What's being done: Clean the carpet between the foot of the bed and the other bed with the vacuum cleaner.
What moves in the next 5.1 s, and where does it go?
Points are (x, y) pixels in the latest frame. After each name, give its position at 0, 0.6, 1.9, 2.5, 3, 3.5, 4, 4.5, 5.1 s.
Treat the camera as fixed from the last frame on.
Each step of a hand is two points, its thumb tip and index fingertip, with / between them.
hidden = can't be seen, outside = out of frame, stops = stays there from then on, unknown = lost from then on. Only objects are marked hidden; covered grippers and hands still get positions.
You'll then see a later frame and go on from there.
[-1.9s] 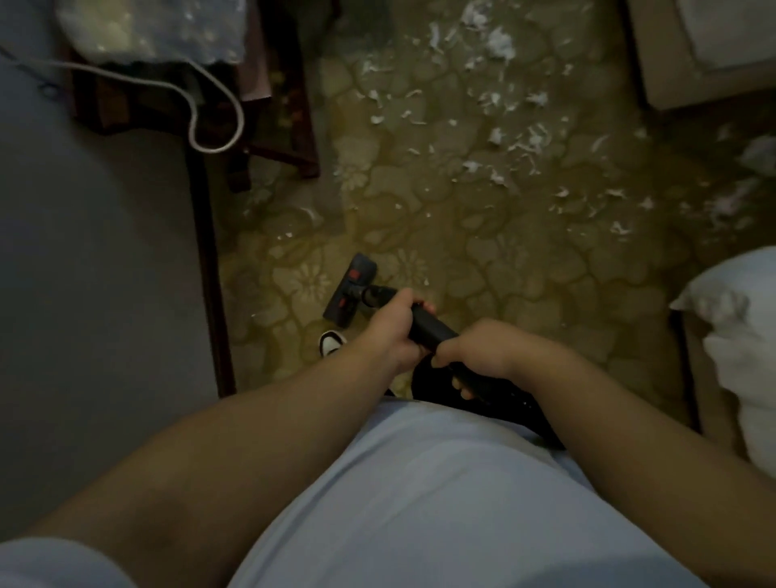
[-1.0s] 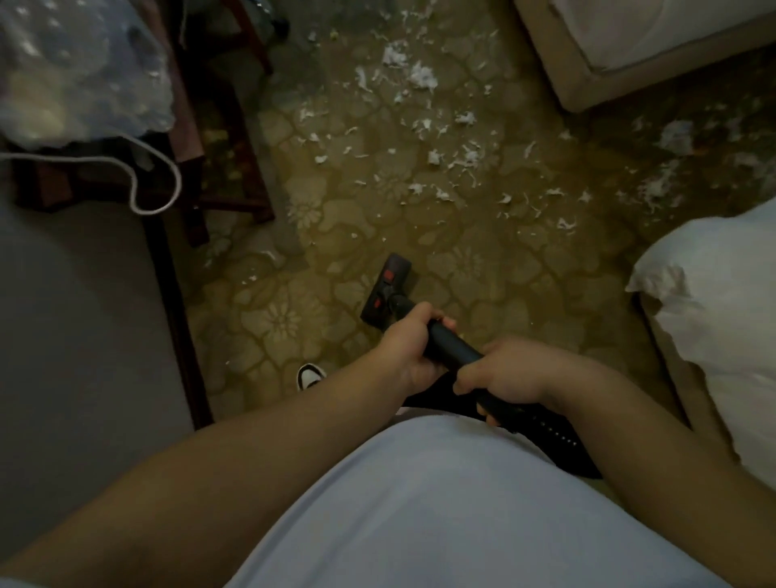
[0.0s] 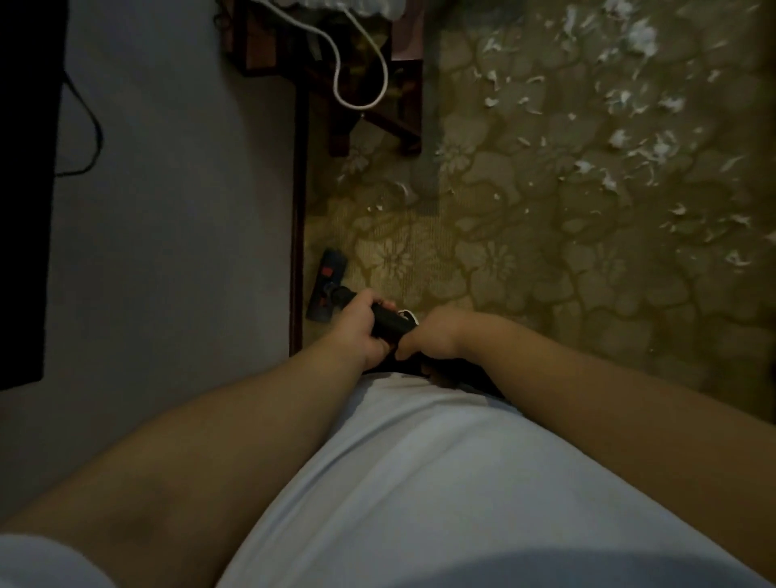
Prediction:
black vacuum cleaner wand with floor head: (388, 324) (724, 352) outside outside outside outside outside outside outside
left hand: (389, 301)/(388, 305) (711, 319)/(725, 332) outside outside outside outside outside outside outside
right hand: (399, 357)/(418, 360) (737, 389)/(738, 401) outside outside outside outside outside outside outside

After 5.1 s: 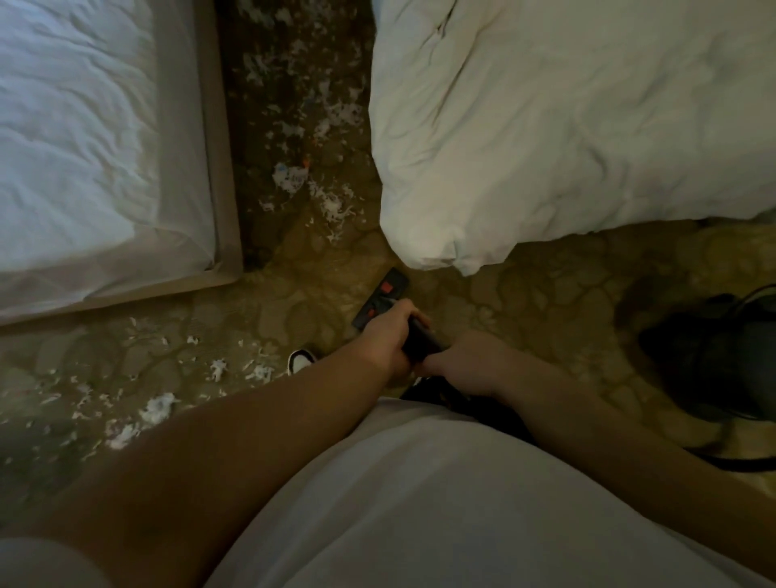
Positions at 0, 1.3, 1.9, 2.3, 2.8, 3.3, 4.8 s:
black vacuum cleaner wand with floor head: (420, 343) (79, 419) (196, 406) (251, 399) (140, 574) outside (316, 563)
left hand: (424, 321)/(427, 327) (79, 404)/(79, 406) (181, 390)/(185, 390) (233, 378)/(236, 379) (128, 549)/(129, 551) outside (287, 535)/(293, 540)
right hand: (419, 366)/(433, 375) (61, 445)/(99, 422) (193, 439)/(217, 417) (252, 434)/(277, 418) outside outside outside/(351, 587)

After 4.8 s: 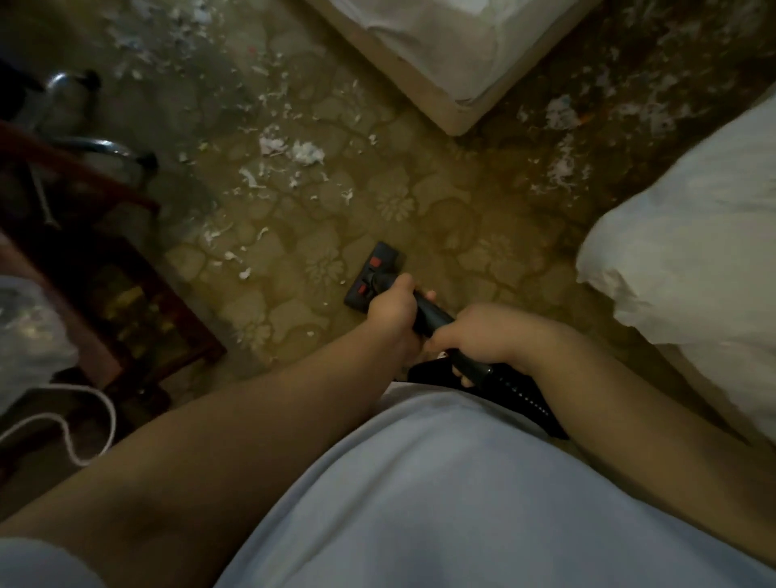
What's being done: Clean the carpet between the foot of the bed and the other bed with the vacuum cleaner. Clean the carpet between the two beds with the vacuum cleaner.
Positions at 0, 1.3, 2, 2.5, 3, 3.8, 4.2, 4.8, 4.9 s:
black vacuum cleaner wand with floor head: (430, 318) (512, 376) (646, 272) (625, 18) outside outside outside outside outside
left hand: (417, 287)/(423, 292) (509, 341)/(514, 350) (659, 237)/(657, 258) (652, 26)/(634, 43) (647, 2)/(633, 9) outside/(711, 4) outside outside outside
right hand: (422, 348)/(440, 354) (504, 410)/(518, 420) (647, 300)/(633, 308) (601, 7)/(587, 16) outside outside outside outside outside

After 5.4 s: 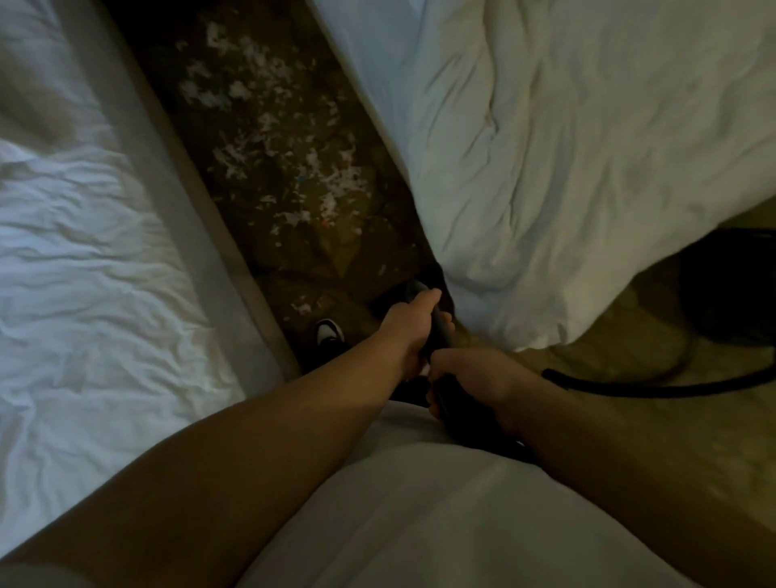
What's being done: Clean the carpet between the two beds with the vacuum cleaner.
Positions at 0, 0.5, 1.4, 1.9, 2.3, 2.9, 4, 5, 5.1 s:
black vacuum cleaner wand with floor head: (436, 335) (418, 328) (243, 287) (375, 297) (470, 294) (363, 199) (244, 73) (257, 91) (228, 71)
left hand: (438, 295)/(437, 311) (414, 288)/(416, 306) (241, 255)/(254, 272) (369, 259)/(374, 278) (472, 254)/(470, 276) (374, 175)/(372, 194) (274, 64)/(272, 74) (277, 80)/(269, 85) (249, 59)/(240, 64)
right hand: (428, 375)/(429, 390) (413, 371)/(413, 385) (233, 315)/(239, 325) (371, 330)/(373, 348) (468, 332)/(466, 341) (350, 222)/(347, 230) (212, 88)/(209, 93) (235, 113)/(236, 126) (207, 92)/(208, 103)

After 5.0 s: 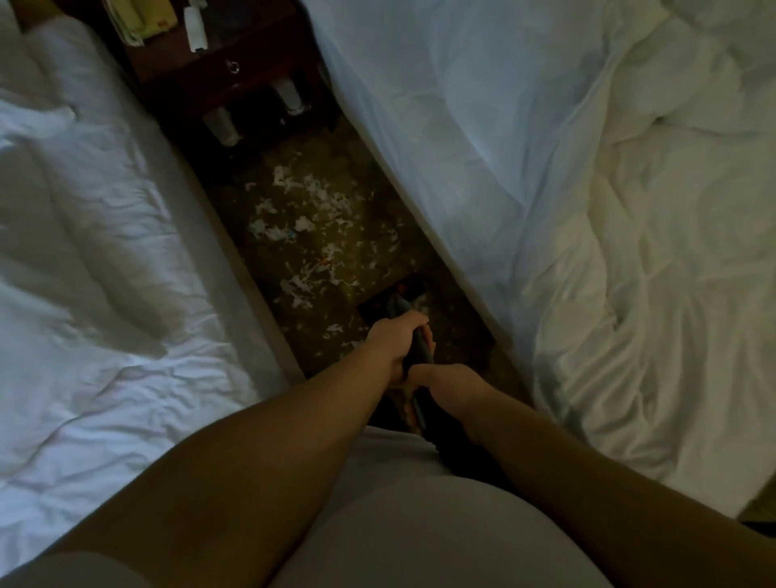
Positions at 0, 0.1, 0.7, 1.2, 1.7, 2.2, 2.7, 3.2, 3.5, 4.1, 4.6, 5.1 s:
black vacuum cleaner wand with floor head: (418, 350) (386, 328) (268, 280) (299, 295) (440, 407) (524, 473) (424, 433) (308, 382) (327, 377) (556, 450) (530, 482) (349, 410)
left hand: (425, 322)/(425, 337) (396, 301)/(393, 315) (277, 257)/(279, 269) (307, 277)/(307, 286) (433, 372)/(441, 391) (514, 430)/(517, 448) (419, 396)/(424, 410) (310, 352)/(312, 358) (327, 348)/(330, 358) (544, 413)/(547, 425) (515, 439)/(522, 455) (349, 378)/(352, 391)
right hand: (409, 390)/(407, 400) (375, 366)/(375, 374) (261, 306)/(259, 312) (290, 328)/(291, 333) (449, 456)/(445, 463) (535, 532)/(533, 541) (433, 482)/(434, 491) (306, 419)/(309, 430) (325, 414)/(328, 425) (571, 505)/(571, 515) (545, 540)/(547, 548) (348, 455)/(351, 463)

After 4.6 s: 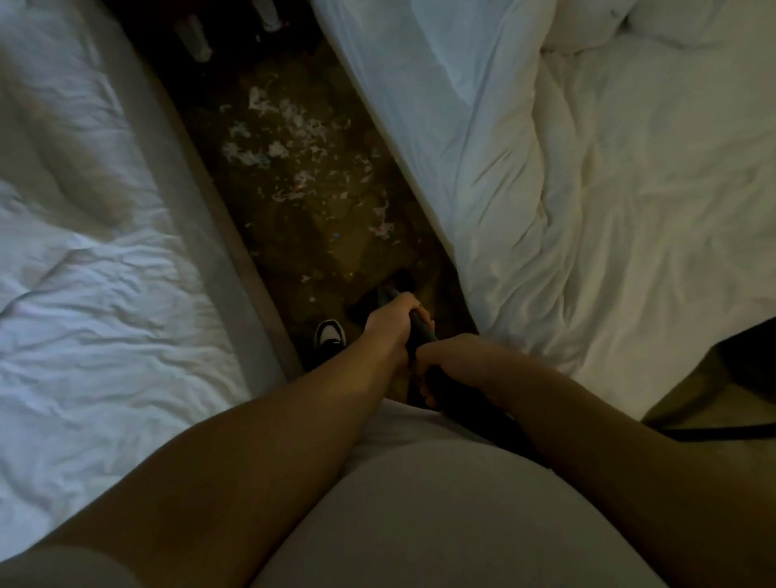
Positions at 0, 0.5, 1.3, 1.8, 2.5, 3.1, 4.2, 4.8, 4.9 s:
black vacuum cleaner wand with floor head: (420, 333) (262, 268) (365, 310) (438, 404) (382, 442) (465, 495) (282, 325) (381, 239) (382, 223)
left hand: (419, 306)/(422, 318) (271, 248)/(271, 258) (366, 281)/(368, 293) (430, 368)/(435, 385) (379, 403)/(383, 414) (474, 451)/(474, 471) (298, 294)/(296, 302) (393, 216)/(390, 227) (394, 200)/(393, 213)
right hand: (417, 369)/(421, 381) (250, 298)/(254, 307) (363, 345)/(368, 356) (447, 448)/(451, 453) (387, 486)/(391, 499) (456, 548)/(458, 546) (271, 361)/(273, 371) (364, 265)/(366, 281) (366, 249)/(364, 261)

